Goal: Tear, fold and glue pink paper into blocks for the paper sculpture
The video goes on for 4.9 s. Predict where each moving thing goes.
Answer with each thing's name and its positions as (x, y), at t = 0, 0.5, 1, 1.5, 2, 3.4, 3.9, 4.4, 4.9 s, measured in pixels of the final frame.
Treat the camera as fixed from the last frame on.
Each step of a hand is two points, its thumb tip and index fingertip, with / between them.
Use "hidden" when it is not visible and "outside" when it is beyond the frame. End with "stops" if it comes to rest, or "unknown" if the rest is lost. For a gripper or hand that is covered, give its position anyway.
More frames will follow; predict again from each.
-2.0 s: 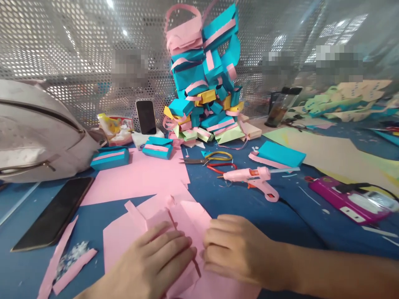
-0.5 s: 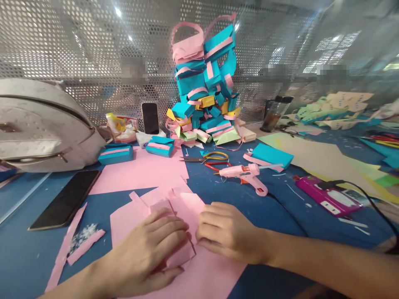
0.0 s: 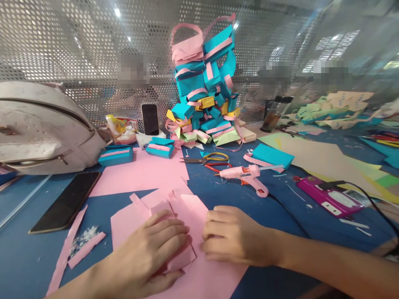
pink hot glue gun: (246, 174) (246, 174) (248, 174) (251, 221) (237, 231) (238, 233) (242, 236) (246, 239) (243, 231)
right hand: (205, 259)/(206, 251) (274, 203)/(298, 210) (246, 183)/(243, 183) (252, 235)/(236, 217) (241, 246)/(226, 230) (241, 251)/(226, 237) unknown

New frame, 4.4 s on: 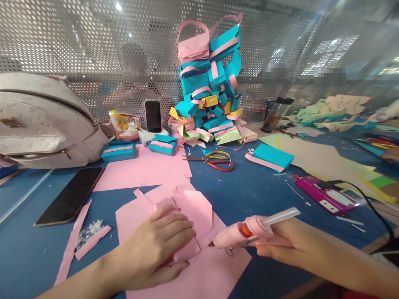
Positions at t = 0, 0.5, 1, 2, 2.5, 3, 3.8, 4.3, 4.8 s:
pink hot glue gun: (249, 233) (246, 225) (240, 226) (255, 208) (274, 168) (279, 172) stops
right hand: (257, 248)/(240, 226) (252, 240)/(237, 222) (246, 240)/(231, 220) (257, 220)/(243, 210) (272, 174)/(269, 179) (292, 186)/(296, 183) (222, 168)/(218, 170) (223, 166)/(218, 171) (227, 200)/(218, 183)

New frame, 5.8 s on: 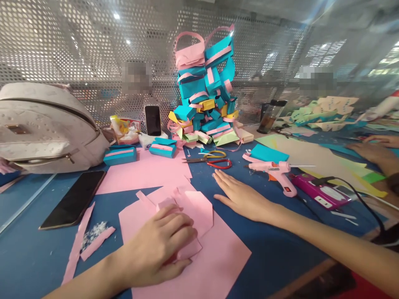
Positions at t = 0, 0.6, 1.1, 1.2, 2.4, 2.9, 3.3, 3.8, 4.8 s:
right hand: (214, 197)/(213, 176) (212, 196)/(206, 177) (207, 195)/(200, 177) (203, 192)/(198, 173) (198, 181)/(190, 170) (199, 186)/(194, 172) (212, 176)/(204, 176) (190, 170)/(191, 167) (185, 179)/(185, 180)

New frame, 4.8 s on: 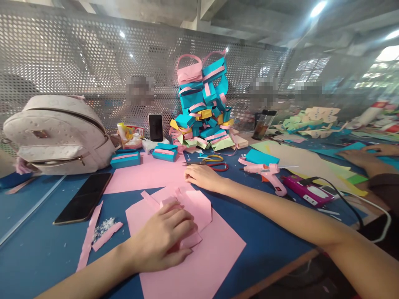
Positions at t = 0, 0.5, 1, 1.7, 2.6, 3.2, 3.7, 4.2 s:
right hand: (186, 180)/(187, 181) (212, 168)/(213, 171) (215, 177)/(217, 180) (210, 174)/(211, 177) stops

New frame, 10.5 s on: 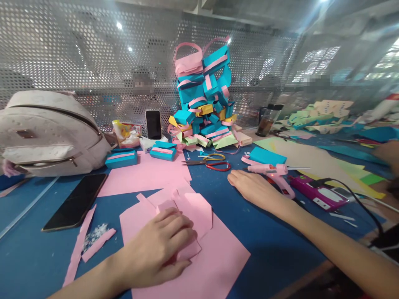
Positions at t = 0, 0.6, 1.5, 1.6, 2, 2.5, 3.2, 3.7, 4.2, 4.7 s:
right hand: (243, 181)/(236, 188) (243, 183)/(239, 188) (236, 177)/(233, 180) (236, 178)/(233, 182) (232, 183)/(234, 187) (238, 182)/(233, 188) (232, 178)/(230, 183) (223, 180)/(224, 184) (229, 181)/(224, 187) (225, 172)/(222, 177)

